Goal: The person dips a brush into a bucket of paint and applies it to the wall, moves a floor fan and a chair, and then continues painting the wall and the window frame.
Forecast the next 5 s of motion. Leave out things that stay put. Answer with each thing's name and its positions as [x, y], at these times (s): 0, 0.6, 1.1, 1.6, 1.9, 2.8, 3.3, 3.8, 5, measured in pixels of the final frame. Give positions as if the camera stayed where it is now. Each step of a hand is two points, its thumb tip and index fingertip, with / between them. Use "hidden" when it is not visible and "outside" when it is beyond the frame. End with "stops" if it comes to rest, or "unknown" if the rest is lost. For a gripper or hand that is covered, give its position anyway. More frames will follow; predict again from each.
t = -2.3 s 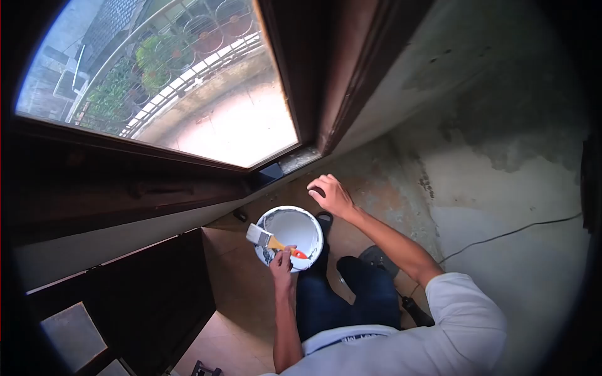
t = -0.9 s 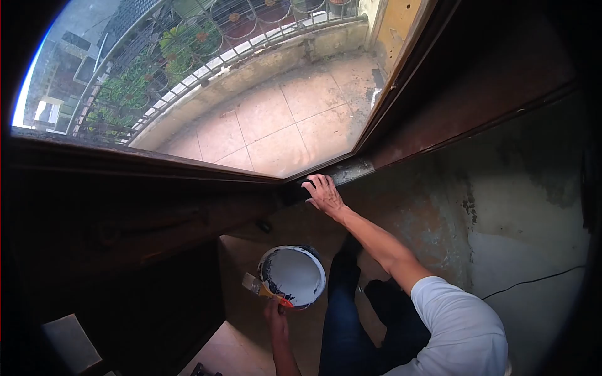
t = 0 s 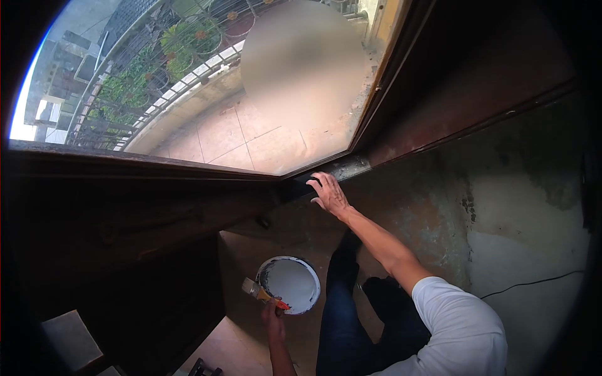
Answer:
paint bucket with white paint: [288, 285] [316, 303] outside hidden hidden hidden hidden hidden hidden
paintbrush with yellow and red handle: [262, 293] [290, 294] hidden hidden hidden hidden hidden hidden hidden
left hand: [272, 300]/[280, 299] [296, 304]/[305, 307] unknown
right hand: [316, 199]/[311, 182] [405, 309]/[418, 294] outside unknown

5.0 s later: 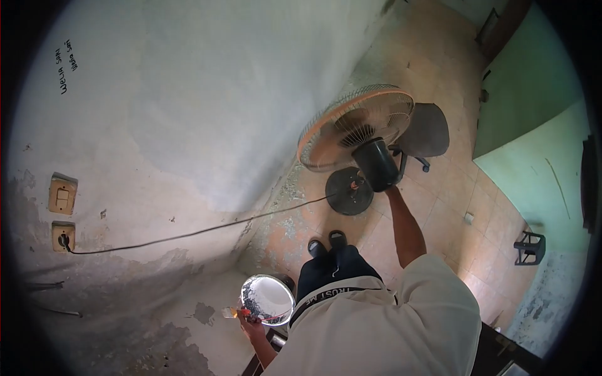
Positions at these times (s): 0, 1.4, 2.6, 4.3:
black pedestal fan with orange grille: [364, 146] [363, 164] [382, 153] hidden

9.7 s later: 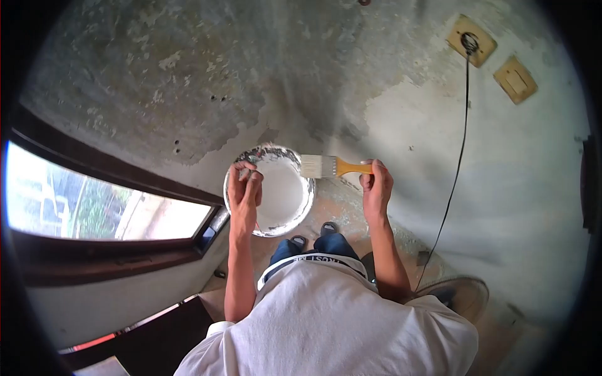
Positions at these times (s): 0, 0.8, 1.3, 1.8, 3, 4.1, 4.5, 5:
paint bucket with white paint: [270, 191] [248, 200] [226, 213] [213, 223] [211, 227] [224, 224] [231, 218] [241, 216]
paintbrush with yellow and red handle: [339, 167] [277, 191] [245, 218] [243, 214] [250, 224] [264, 223] [268, 215] [276, 208]
left hand: [255, 174]/[254, 169] [230, 188]/[234, 185] [208, 201]/[212, 198] [198, 205]/[201, 203] [195, 209]/[194, 206] [206, 204]/[206, 201] [212, 198]/[210, 195] [214, 201]/[214, 199]
right hand: [374, 162]/[362, 164] [285, 181]/[284, 179] [246, 219]/[251, 216] [246, 203]/[249, 201] [260, 220]/[260, 216] [272, 213]/[273, 210] [281, 207]/[281, 205] [292, 198]/[289, 198]

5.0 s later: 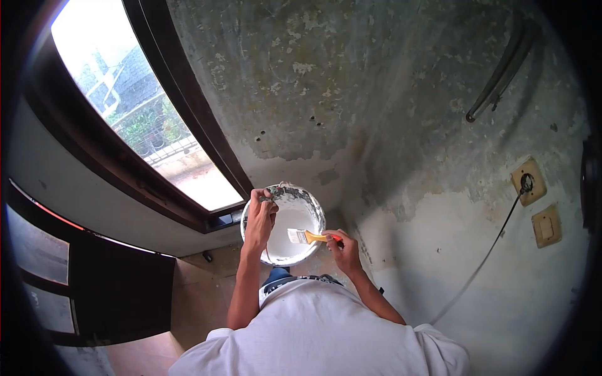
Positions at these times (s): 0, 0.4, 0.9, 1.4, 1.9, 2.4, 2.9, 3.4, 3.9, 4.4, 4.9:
paint bucket with white paint: [283, 225] [278, 230] [248, 227] [247, 222] [280, 223] [295, 228] [292, 231] [294, 228] [295, 231] [293, 231] [289, 230]
paintbrush with yellow and red handle: [310, 237] [308, 239] [282, 240] [280, 236] [323, 213] [330, 186] [336, 193] [340, 180] [345, 190] [330, 186] [333, 188]
left hand: [269, 199]/[271, 198] [254, 208]/[257, 208] [232, 208]/[234, 208] [234, 210]/[235, 211] [261, 216]/[259, 218] [275, 226]/[272, 226] [274, 229]/[271, 228] [275, 227]/[272, 226] [277, 230]/[273, 228] [275, 231]/[271, 229] [271, 230]/[267, 228]
right hand: [328, 237]/[325, 235] [328, 237]/[324, 237] [300, 241]/[297, 239] [291, 259]/[288, 244] [332, 225]/[329, 226] [332, 195]/[329, 193] [337, 196]/[334, 194] [343, 189]/[340, 186] [346, 192]/[343, 189] [334, 194]/[331, 193] [336, 192]/[333, 191]

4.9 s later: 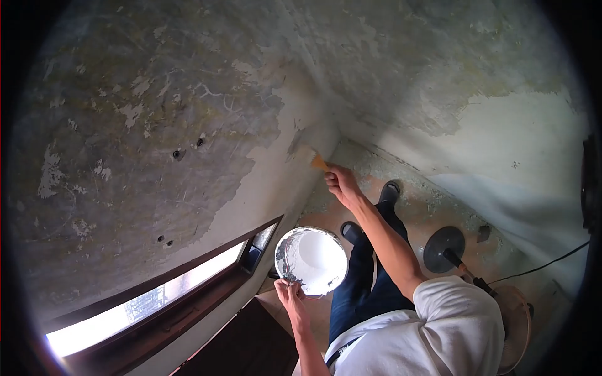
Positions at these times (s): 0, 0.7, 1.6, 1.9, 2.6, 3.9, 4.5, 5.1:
paint bucket with white paint: [311, 261] [307, 267] [310, 268] [308, 270] [308, 272] [296, 284] [293, 286] [293, 290]
paintbrush with yellow and red handle: [317, 161] [308, 168] [305, 167] [309, 167] [319, 150] [308, 147] [304, 169] [306, 157]
right hand: [326, 163]/[321, 165] [318, 172]/[312, 174] [314, 172]/[311, 173] [317, 169]/[312, 170] [325, 153]/[323, 155] [316, 153]/[310, 148] [312, 172]/[308, 165] [317, 158]/[315, 154]

